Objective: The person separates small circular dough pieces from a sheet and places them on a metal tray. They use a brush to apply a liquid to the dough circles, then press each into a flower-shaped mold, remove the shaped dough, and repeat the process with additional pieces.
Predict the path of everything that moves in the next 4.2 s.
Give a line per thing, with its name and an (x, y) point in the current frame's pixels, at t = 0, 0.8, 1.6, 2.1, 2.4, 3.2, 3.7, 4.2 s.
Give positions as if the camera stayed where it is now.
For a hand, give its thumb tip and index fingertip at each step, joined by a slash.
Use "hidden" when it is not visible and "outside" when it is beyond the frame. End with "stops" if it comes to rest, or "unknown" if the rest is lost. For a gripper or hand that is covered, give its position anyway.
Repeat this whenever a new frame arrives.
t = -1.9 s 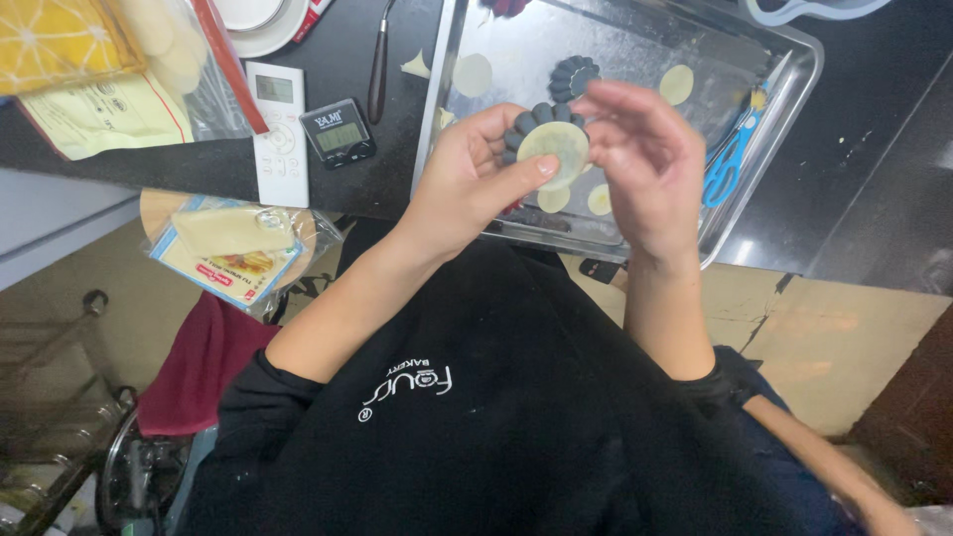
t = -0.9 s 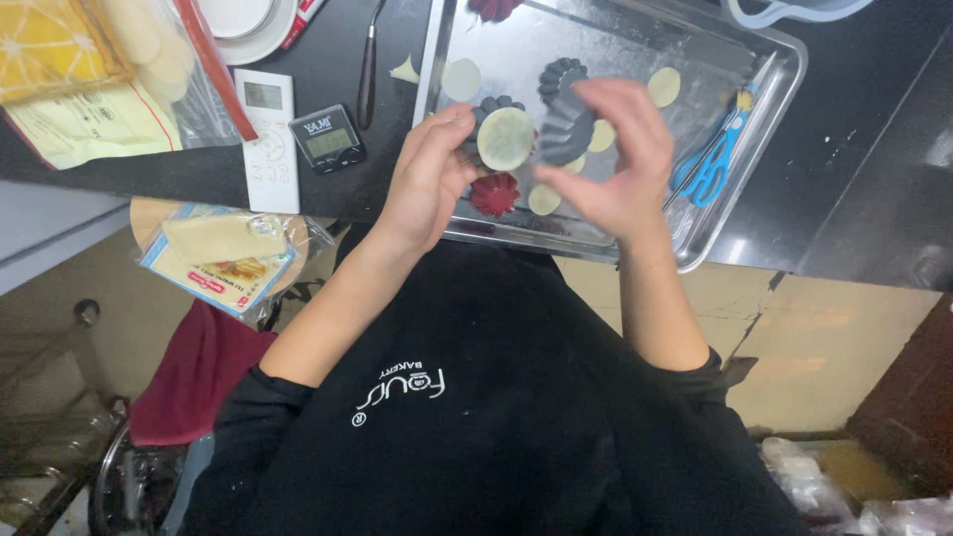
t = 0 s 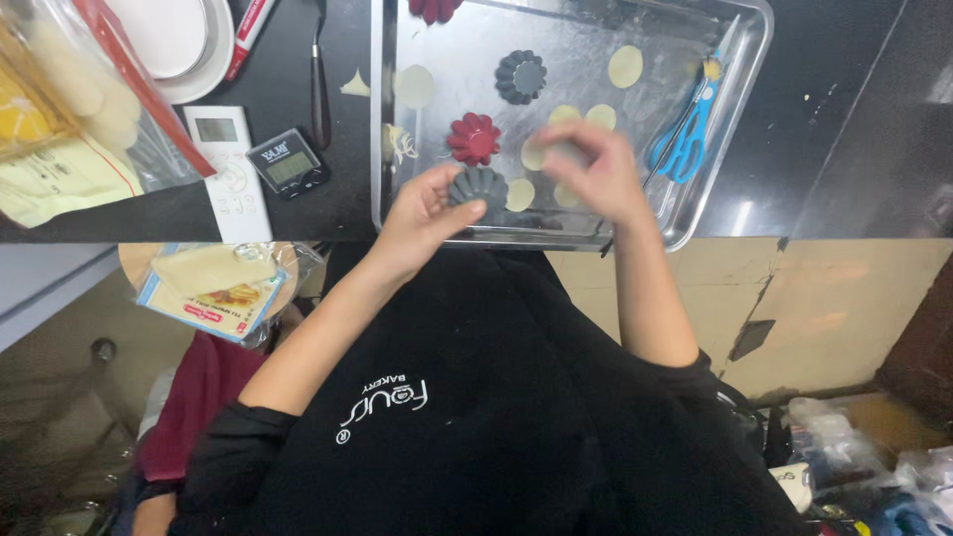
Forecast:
dark gray fluted mold: (478, 192) (492, 138) (519, 153) (538, 148) (544, 139) (534, 140) stops
pale dough circle: (625, 65) (611, 62) (528, 170) (549, 168) (560, 157) (546, 159) (539, 155) (538, 159)
black-handled fan brush: (670, 146) (670, 146) (654, 166) (841, 204) (750, 276) (780, 282) (757, 325) (756, 326)
left hand: (484, 209)/(486, 186) (468, 127)/(484, 126) (523, 174)/(529, 152) (541, 177)/(543, 149) (500, 135)/(536, 130) (476, 128)/(521, 120) (466, 124)/(520, 119) (465, 131)/(514, 115)
right hand: (552, 161)/(555, 141) (615, 69)/(624, 67) (658, 161)/(644, 147) (842, 224)/(846, 225) (805, 293)/(810, 275) (852, 328)/(854, 294) (764, 333)/(769, 309) (772, 325)/(766, 303)

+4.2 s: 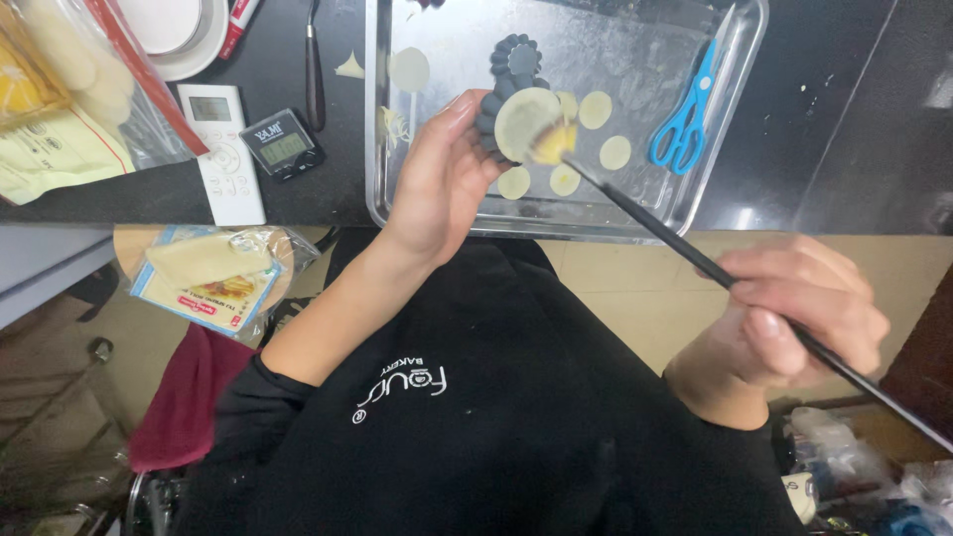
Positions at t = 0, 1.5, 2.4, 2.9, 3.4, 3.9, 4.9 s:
dark gray fluted mold: (520, 116) (521, 127) (555, 142) (546, 136) (535, 139) stops
pale dough circle: (529, 124) (529, 144) (560, 158) (553, 151) (541, 155) stops
black-handled fan brush: (752, 298) (653, 169) (663, 109) stops
left hand: (458, 106)/(507, 92) (534, 155)/(530, 120) (527, 146)/(549, 142) (510, 134)/(532, 121) (536, 164)/(540, 138) (523, 153)/(534, 139) (530, 147)/(539, 136)
right hand: (769, 297)/(762, 278) (647, 186)/(642, 166) (554, 155)/(574, 101) (558, 164)/(566, 101) (554, 171)/(557, 102) (562, 147)/(561, 104) (564, 152)/(559, 104)

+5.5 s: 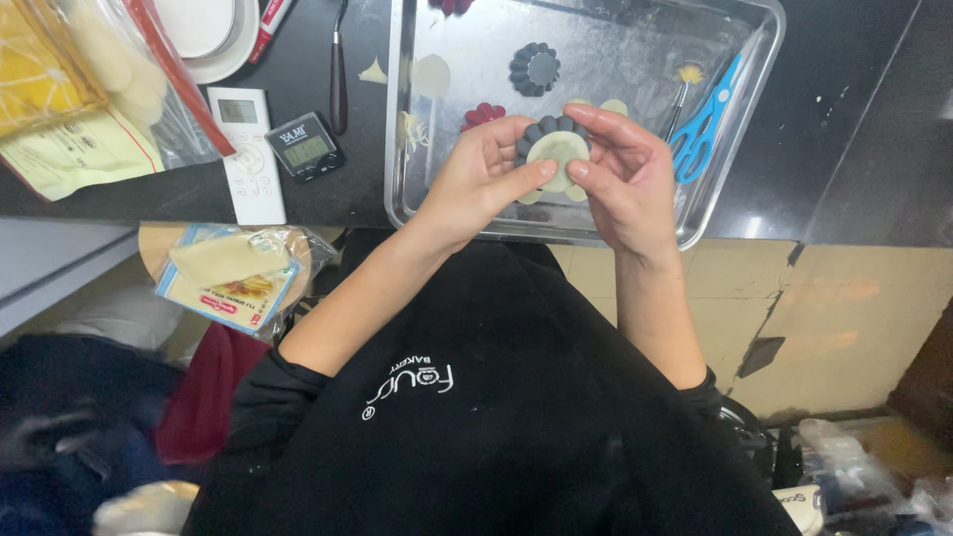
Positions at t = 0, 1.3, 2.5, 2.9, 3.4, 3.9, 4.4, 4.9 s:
dark gray fluted mold: (552, 146) (557, 164) (492, 128) (464, 127) (449, 125) (507, 134) (514, 134) (528, 147)
dark gray fluted mold: (535, 69) (535, 69) (523, 72) (507, 69) (507, 67) (637, 94) (664, 125) (662, 155)
pale dough circle: (557, 161) (557, 177) (493, 140) (462, 133) (447, 131) (510, 144) (517, 147) (530, 161)
left hand: (552, 169)/(559, 145) (552, 172)/(561, 159) (489, 144)/(492, 120) (458, 131)/(464, 111) (441, 129)/(446, 110) (481, 162)/(496, 117) (526, 162)/(520, 123) (541, 168)/(537, 136)
right hand: (574, 169)/(578, 113) (610, 180)/(600, 136) (511, 99)/(532, 50) (494, 96)/(519, 42) (491, 91)/(522, 42) (670, 97)/(632, 76) (704, 138)/(651, 99) (705, 174)/(654, 122)

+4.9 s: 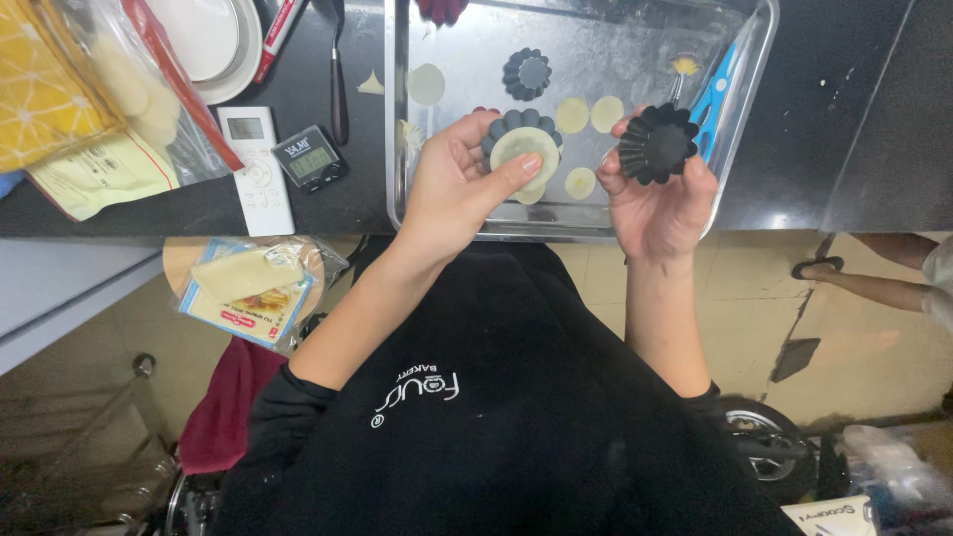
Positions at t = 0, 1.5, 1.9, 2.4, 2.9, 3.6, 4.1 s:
dark gray fluted mold: (657, 144) (546, 201) (523, 236) (450, 153) (406, 146) (430, 135) (428, 133)
pale dough circle: (608, 115) (608, 115) (608, 115) (608, 115) (608, 115) (576, 98) (583, 70)
pale dough circle: (572, 115) (572, 115) (572, 115) (572, 115) (572, 115) (572, 115) (606, 110)
left hand: (534, 164)/(530, 134) (531, 234)/(541, 188) (507, 258)/(506, 234) (441, 166)/(445, 140) (392, 155)/(400, 139) (418, 141)/(426, 129) (417, 138)/(425, 125)
right hand: (702, 160)/(648, 114) (532, 238)/(553, 179) (532, 261)/(545, 238) (619, 173)/(632, 153) (658, 144)/(679, 126) (568, 128)/(574, 114) (590, 126)/(604, 97)

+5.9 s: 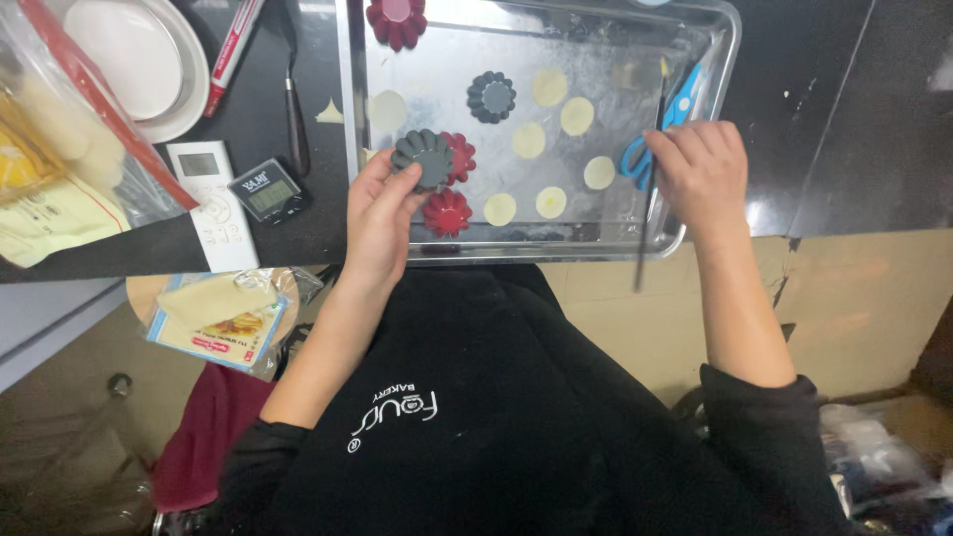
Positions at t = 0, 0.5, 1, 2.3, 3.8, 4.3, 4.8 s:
dark gray fluted mold: (423, 159) (389, 179) (381, 159) (412, 165) (406, 164) (419, 167) (432, 169)
black-handled fan brush: (652, 171) (684, 112) (733, 25) (644, 189) (705, 158) (688, 101) (688, 101)
left hand: (410, 168)/(418, 150) (379, 186)/(389, 170) (366, 168)/(376, 150) (396, 172)/(406, 154) (390, 172)/(400, 154) (400, 172)/(412, 155) (406, 173)/(423, 157)

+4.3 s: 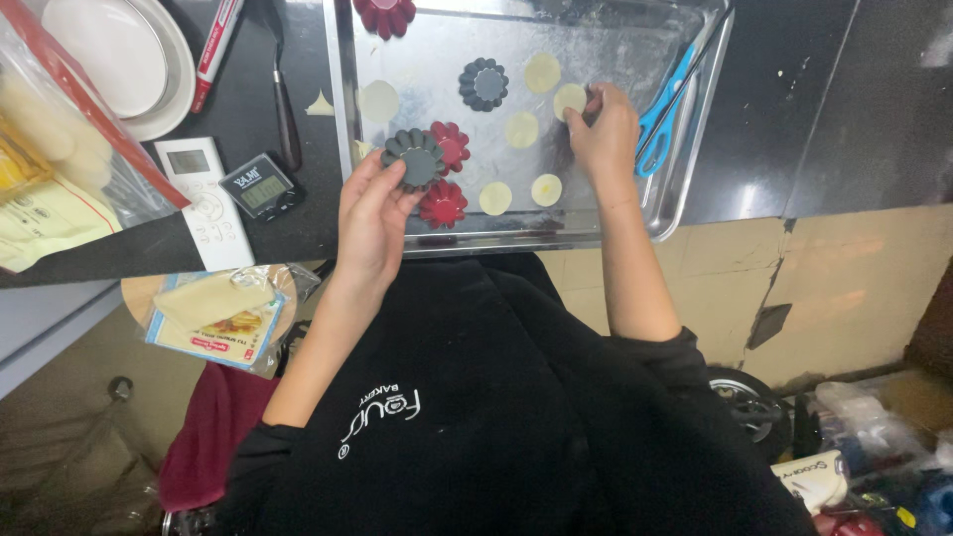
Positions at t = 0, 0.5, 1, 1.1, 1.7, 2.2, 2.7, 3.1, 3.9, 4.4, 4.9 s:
dark gray fluted mold: (412, 158) (426, 160) (479, 150) (482, 149) (489, 158) (496, 167) (495, 171) (496, 171) (500, 172) (495, 168) (494, 166)
pale dough circle: (569, 101) (561, 108) (475, 178) (477, 178) (487, 184) (493, 195) (491, 200) (493, 199) (499, 201) (492, 192) (491, 190)
left hand: (394, 164)/(405, 146) (400, 164)/(416, 148) (443, 161)/(466, 143) (444, 160)/(465, 142) (453, 163)/(479, 152) (464, 170)/(488, 159) (465, 170)/(491, 163) (467, 172)/(489, 165) (469, 172)/(497, 164) (464, 167)/(488, 160) (465, 166)/(488, 162)
right hand: (572, 107)/(591, 89) (564, 115)/(571, 112) (502, 169)/(524, 142) (504, 169)/(528, 144) (524, 171)/(543, 142) (515, 179)/(543, 138) (513, 177)/(542, 124) (523, 173)/(530, 169) (526, 176)/(535, 173) (501, 207)/(521, 151) (517, 174)/(529, 149)

